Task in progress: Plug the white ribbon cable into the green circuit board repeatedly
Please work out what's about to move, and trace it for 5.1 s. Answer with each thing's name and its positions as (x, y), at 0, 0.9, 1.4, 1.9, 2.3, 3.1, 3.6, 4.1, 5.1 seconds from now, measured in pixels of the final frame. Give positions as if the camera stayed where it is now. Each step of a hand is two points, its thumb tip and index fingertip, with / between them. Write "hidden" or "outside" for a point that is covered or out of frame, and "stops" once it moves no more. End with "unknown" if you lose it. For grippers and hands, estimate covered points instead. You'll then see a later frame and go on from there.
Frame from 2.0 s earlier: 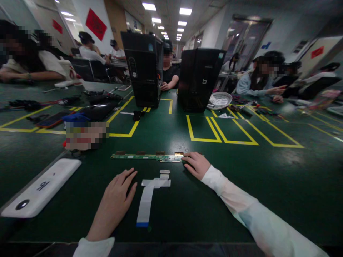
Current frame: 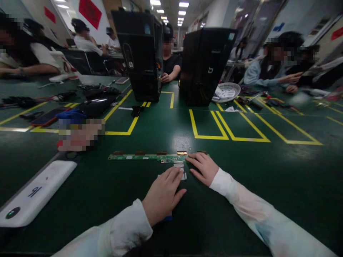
left hand: (185, 190)/(184, 172) (183, 185)/(184, 169) (187, 191)/(183, 170) (188, 193)/(183, 170) (187, 192)/(183, 169) (188, 189)/(184, 168) (164, 181)/(165, 165) (134, 193)/(132, 177) (136, 187)/(134, 172)
right hand: (190, 169)/(185, 159) (191, 170)/(184, 159) (191, 170)/(184, 159) (190, 170)/(184, 159) (192, 171)/(184, 159) (192, 171)/(184, 159) (192, 170)/(185, 158) (192, 169)/(184, 159) (182, 181)/(175, 166)

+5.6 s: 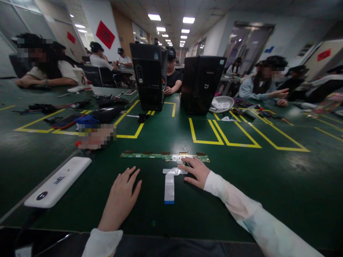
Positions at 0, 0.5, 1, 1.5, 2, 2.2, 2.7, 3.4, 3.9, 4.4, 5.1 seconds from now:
white ribbon cable with blue tip: (170, 179) (202, 183) (236, 181) (242, 171) (246, 164) (251, 160) (258, 153) (256, 156) (214, 157) (168, 178) (154, 191)
long green circuit board: (165, 157) (198, 159) (239, 163) (254, 163) (264, 162) (269, 161) (274, 155) stops
right hand: (184, 179)/(178, 167) (219, 185)/(211, 172) (253, 190)/(246, 176) (259, 184)/(258, 174) (259, 175)/(264, 171) (262, 171)/(267, 170) (264, 161)/(272, 161) (262, 161)/(268, 162) (225, 160)/(222, 154) (185, 178)/(179, 170) (175, 197)/(166, 180)

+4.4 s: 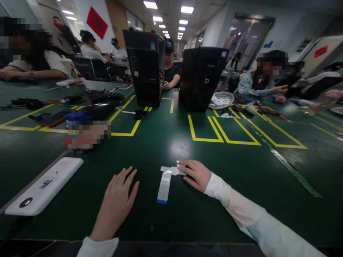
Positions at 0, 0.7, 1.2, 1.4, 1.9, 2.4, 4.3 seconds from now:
white ribbon cable with blue tip: (167, 178) (152, 192) stops
long green circuit board: (275, 153) (275, 153) (275, 153) (275, 153) (275, 153) (276, 154) (257, 163)
right hand: (184, 178)/(178, 169) (174, 199)/(164, 180) (213, 151)/(217, 143) (253, 150)/(262, 149) (260, 152)/(271, 152) (262, 153)/(272, 155) (294, 166)/(298, 172)

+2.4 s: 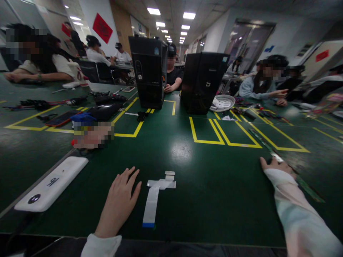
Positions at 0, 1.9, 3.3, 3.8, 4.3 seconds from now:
long green circuit board: (277, 156) (258, 165) (184, 157) (165, 156) (163, 156)
right hand: (263, 156)/(273, 158) (295, 169)/(300, 175) (217, 168)/(221, 158) (193, 172)/(199, 158) (193, 168)/(192, 155)

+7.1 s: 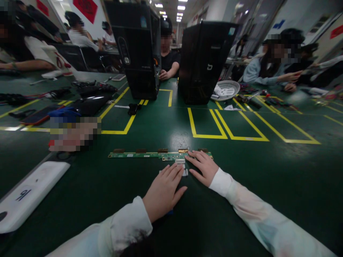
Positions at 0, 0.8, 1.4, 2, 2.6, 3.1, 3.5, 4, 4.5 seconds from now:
left hand: (186, 188)/(185, 169) (182, 184)/(187, 169) (183, 183)/(186, 168) (185, 185)/(187, 169) (183, 189)/(185, 169) (184, 188)/(185, 168) (183, 184)/(186, 166) (154, 188)/(156, 169) (116, 190)/(114, 175)

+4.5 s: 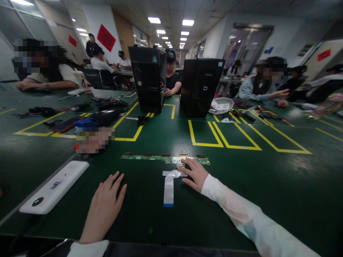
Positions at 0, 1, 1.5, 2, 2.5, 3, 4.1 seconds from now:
white ribbon cable with blue tip: (170, 181) (228, 192) (263, 188) (263, 171) (263, 163) hidden (151, 193)
long green circuit board: (166, 159) (220, 167) (269, 173) (279, 169) (280, 163) (276, 161) (276, 161)
right hand: (182, 180)/(178, 168) (242, 194)/(233, 180) (280, 197)/(272, 184) (281, 183)/(279, 179) (275, 169)/(284, 172) unknown

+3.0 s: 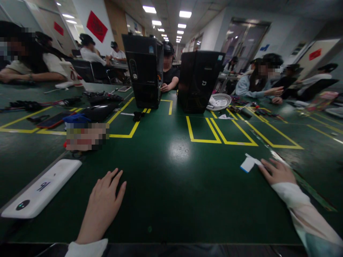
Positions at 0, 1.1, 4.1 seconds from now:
long green circuit board: (277, 156) (277, 156) (223, 155)

